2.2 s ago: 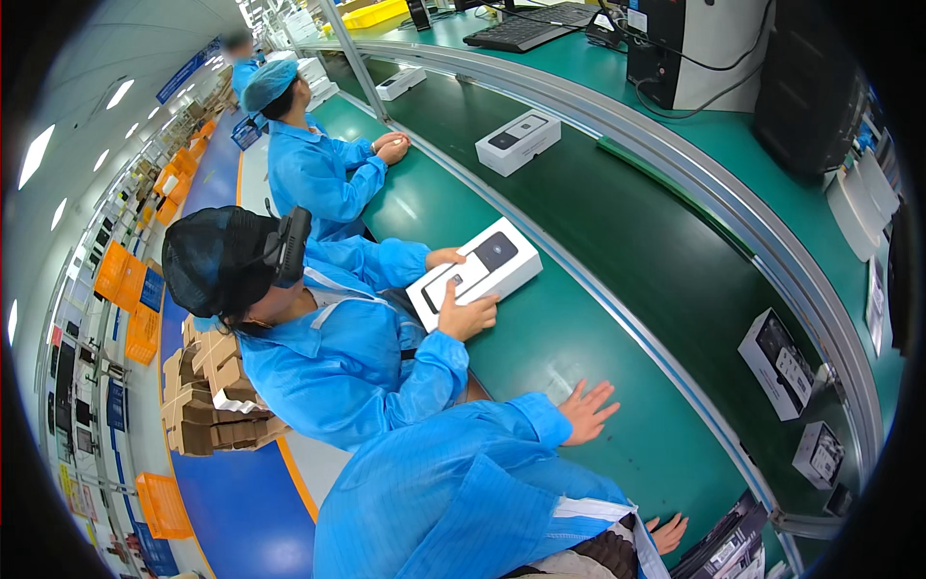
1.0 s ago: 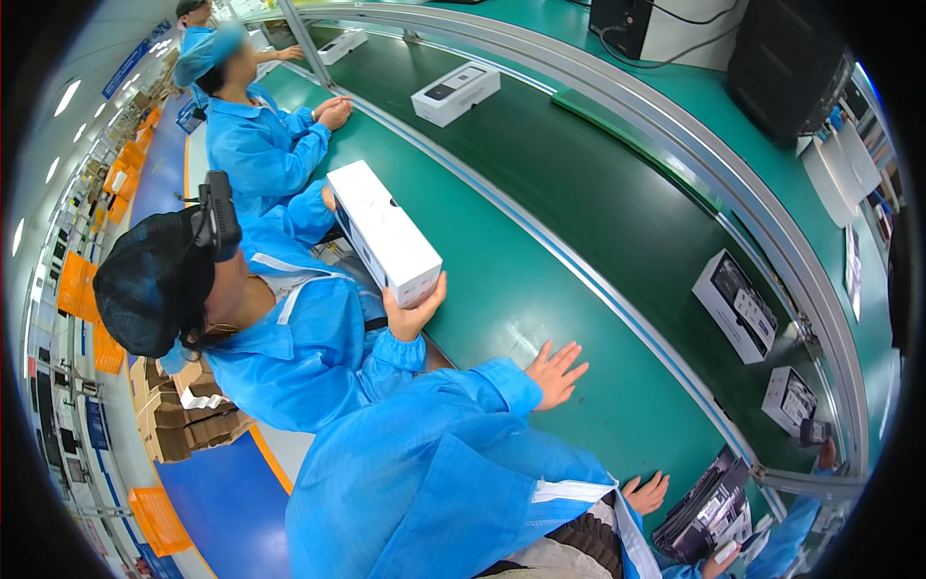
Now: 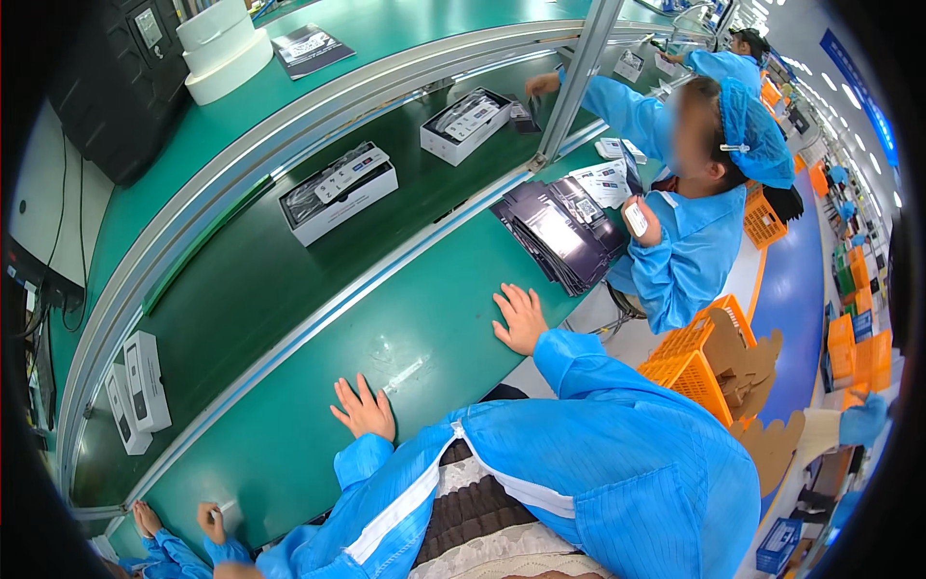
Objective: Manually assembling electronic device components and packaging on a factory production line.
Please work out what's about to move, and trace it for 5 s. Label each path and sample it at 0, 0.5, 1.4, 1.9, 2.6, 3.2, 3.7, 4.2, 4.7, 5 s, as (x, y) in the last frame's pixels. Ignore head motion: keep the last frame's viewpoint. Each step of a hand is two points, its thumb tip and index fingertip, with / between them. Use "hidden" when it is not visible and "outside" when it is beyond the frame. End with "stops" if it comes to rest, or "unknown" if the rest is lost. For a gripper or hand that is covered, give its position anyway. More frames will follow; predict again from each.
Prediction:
dark QR-code leaflet: hidden hidden hidden hidden (609, 176) (609, 176) (609, 176) (609, 176) (579, 171) (531, 188)

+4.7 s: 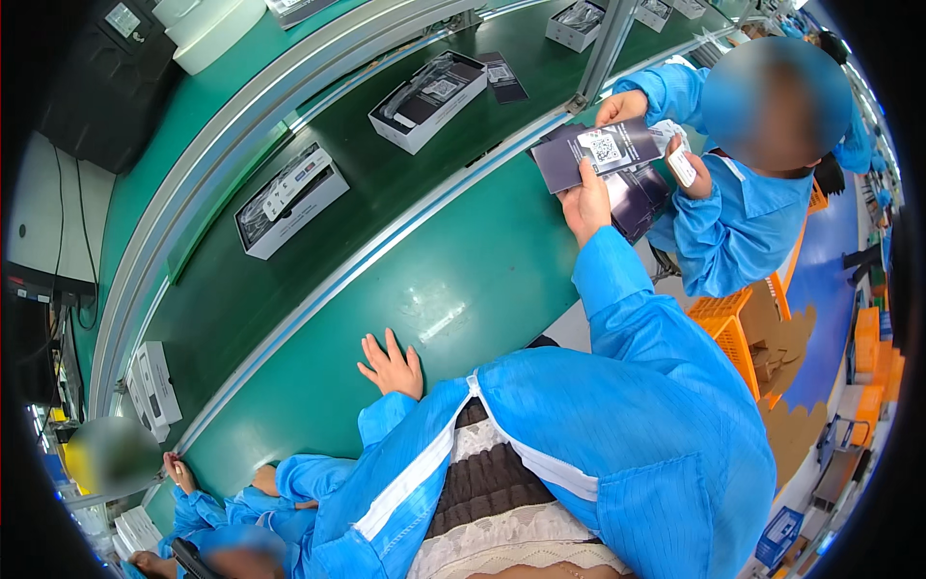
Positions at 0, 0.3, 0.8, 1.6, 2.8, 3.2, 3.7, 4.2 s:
dark QR-code leaflet: (596, 152) (519, 186) (451, 222) (376, 239) (266, 216) (268, 214) (259, 223) (259, 219)
left hand: (408, 351)/(386, 333) (422, 321)/(409, 303) (417, 275)/(424, 270) (387, 255)/(401, 249) (304, 208)/(286, 186) (327, 178)/(309, 168) (312, 186)/(299, 177) (328, 199)/(307, 187)
right hand: (583, 161)/(569, 153) (514, 203)/(498, 197) (474, 210)/(461, 215) (451, 234)/(444, 230) (505, 276)/(490, 263) (509, 274)/(494, 262) unknown

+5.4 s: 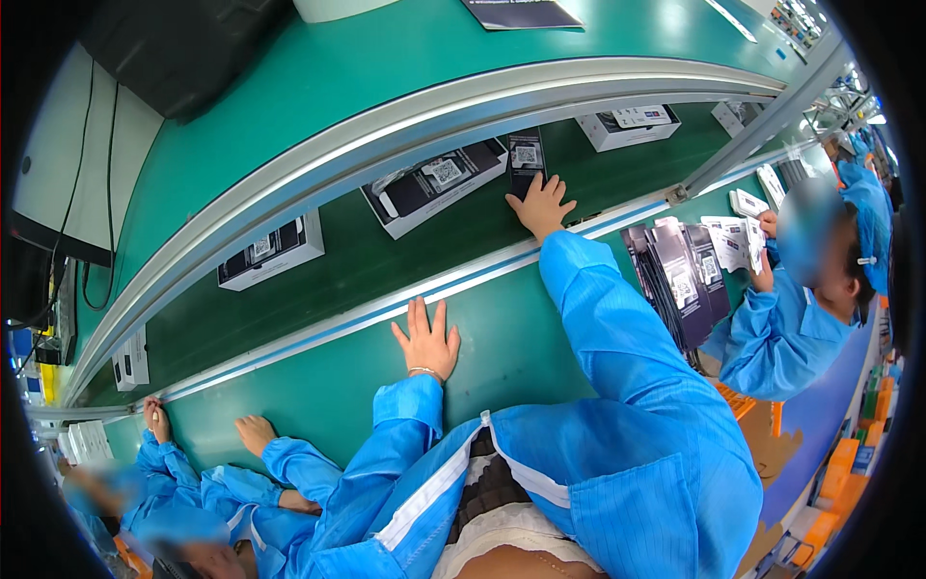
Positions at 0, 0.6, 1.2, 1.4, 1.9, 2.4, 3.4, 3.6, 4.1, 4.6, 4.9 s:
dark QR-code leaflet: (527, 159) (565, 170) (586, 193) (580, 215) (606, 274) (617, 256) (609, 226) (597, 228) (631, 171) (630, 122) (625, 124)
left hand: (453, 330)/(441, 303) (461, 326)/(448, 298) (472, 318)/(459, 292) (475, 312)/(456, 286) (539, 296)/(532, 272) (554, 288)/(547, 274) (573, 246)/(537, 221) (586, 254)/(581, 231) (541, 291)/(529, 259) (534, 309)/(531, 283) (541, 232)/(526, 208)
right hand: (511, 197)/(545, 174) (560, 203)/(594, 173) (588, 223)/(593, 206) (601, 230)/(593, 215) (621, 225)/(613, 199) (632, 234)/(621, 226) (620, 259)/(613, 250) (611, 264)/(602, 260) (631, 185)/(625, 186) (623, 143)/(617, 143) (614, 252)/(618, 233)

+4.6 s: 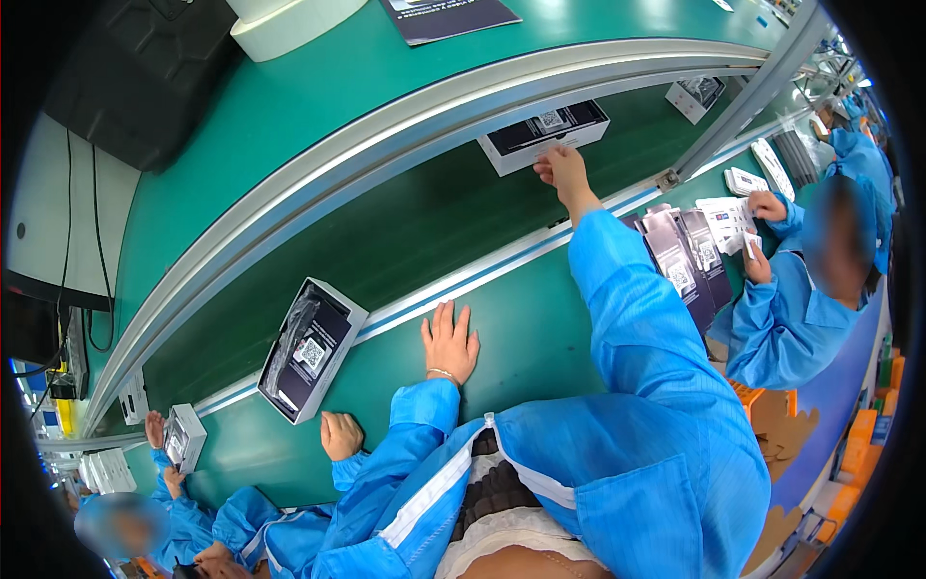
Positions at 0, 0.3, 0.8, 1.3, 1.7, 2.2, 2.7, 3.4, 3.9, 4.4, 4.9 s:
dark QR-code leaflet: (547, 124) (542, 128) (529, 127) (525, 133) (495, 140) (508, 242) (516, 344) (519, 337) (518, 318) (483, 304) (522, 326)
dark box tray with bagged device: (546, 130) (546, 130) (530, 132) (525, 137) (495, 144) (506, 240) (511, 338) stops
white printed box lid: (546, 145) (546, 145) (532, 144) (526, 150) (496, 155) (509, 250) (513, 342) stops
left hand: (472, 335)/(465, 310) (465, 258)/(451, 236) (471, 151)/(471, 148) (456, 163)/(444, 150) (455, 177)/(460, 163) (450, 308)/(439, 283) (497, 387)/(478, 347) (531, 367)/(510, 311) (508, 349)/(499, 308) (488, 338)/(484, 312) (521, 355)/(505, 320)
right hand: (547, 149)/(543, 151) (552, 266)/(554, 245) (553, 307)/(552, 285) (553, 254)/(559, 231) (564, 144)/(577, 139) (572, 234)/(580, 219) (588, 312)/(592, 289) (577, 311)/(574, 291) (586, 299)/(582, 287) (572, 306)/(568, 295) (558, 292)/(551, 305)

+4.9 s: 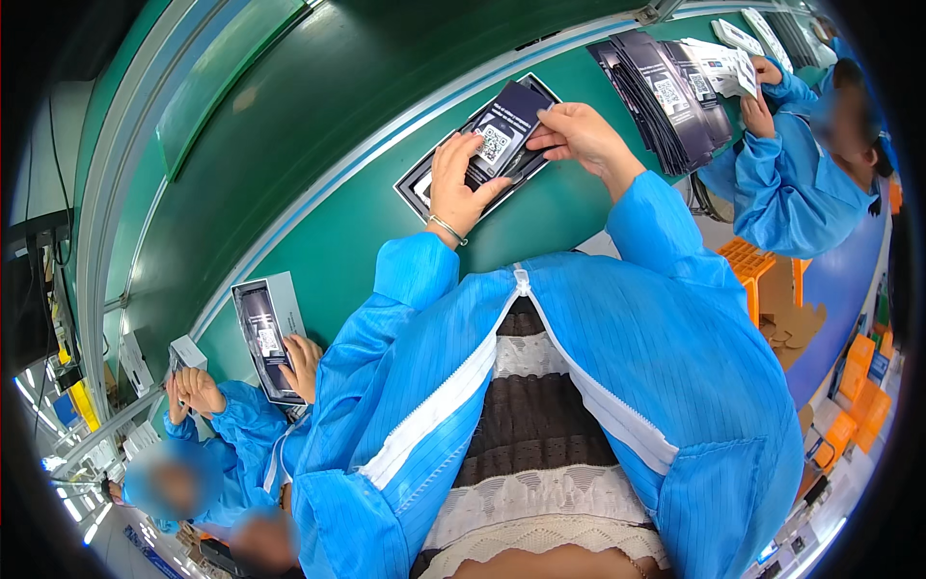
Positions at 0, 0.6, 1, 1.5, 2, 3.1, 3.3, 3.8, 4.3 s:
dark QR-code leaflet: (498, 140) (464, 121) (474, 120) (494, 145) (492, 144) (456, 121) (465, 124) (493, 151) (488, 147)
left hand: (503, 179)/(480, 142) (458, 164)/(457, 136) (470, 166)/(466, 138) (497, 187)/(461, 128) (440, 151)/(427, 121) (471, 170)/(449, 112) (475, 169)/(452, 112) (506, 198)/(481, 127) (505, 205)/(493, 123)
right hand: (535, 106)/(530, 125) (548, 103)/(542, 112) (553, 123)/(551, 130) (546, 113)/(545, 125) (548, 110)/(549, 115) (527, 148)/(520, 123) (531, 150)/(524, 125) (554, 169)/(550, 140) (564, 121)/(561, 119)

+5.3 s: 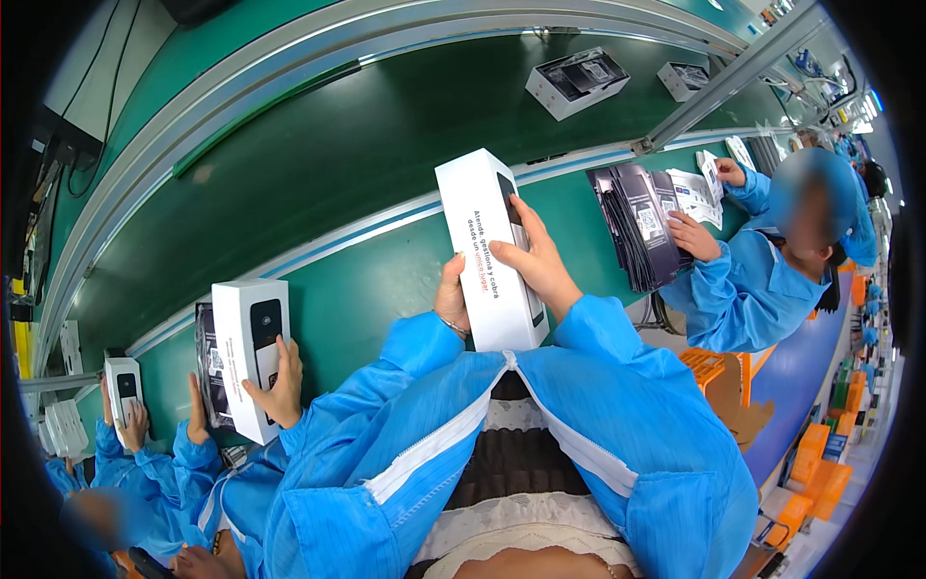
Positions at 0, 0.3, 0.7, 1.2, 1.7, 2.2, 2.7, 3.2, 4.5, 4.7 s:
dark QR-code leaflet: hidden hidden hidden hidden hidden hidden (440, 244) (462, 267) (477, 257) hidden
dark box tray with bagged device: (464, 241) (455, 237) (465, 255) (432, 261) (424, 269) (399, 269) (435, 258) (460, 272) (470, 265) (444, 291)
white printed box lid: (491, 249) (499, 249) (518, 243) (575, 245) (559, 260) (540, 268) (534, 262) (532, 268) (521, 253) (488, 253)
left hand: (459, 254)/(496, 241) (466, 256)/(495, 241) (449, 252)/(483, 238) (385, 254)/(425, 236) (377, 261)/(410, 240) (342, 263)/(380, 242) (466, 277)/(422, 229) (445, 282)/(434, 245) (457, 228)/(448, 204) (440, 228)/(443, 210)
right hand: (495, 248)/(513, 200) (507, 248)/(524, 201) (535, 235)/(538, 193) (612, 226)/(576, 213) (608, 231)/(575, 219) (589, 241)/(553, 231) (567, 233)/(536, 232) (557, 238)/(537, 237) (535, 225)/(542, 215) (498, 242)/(518, 211)

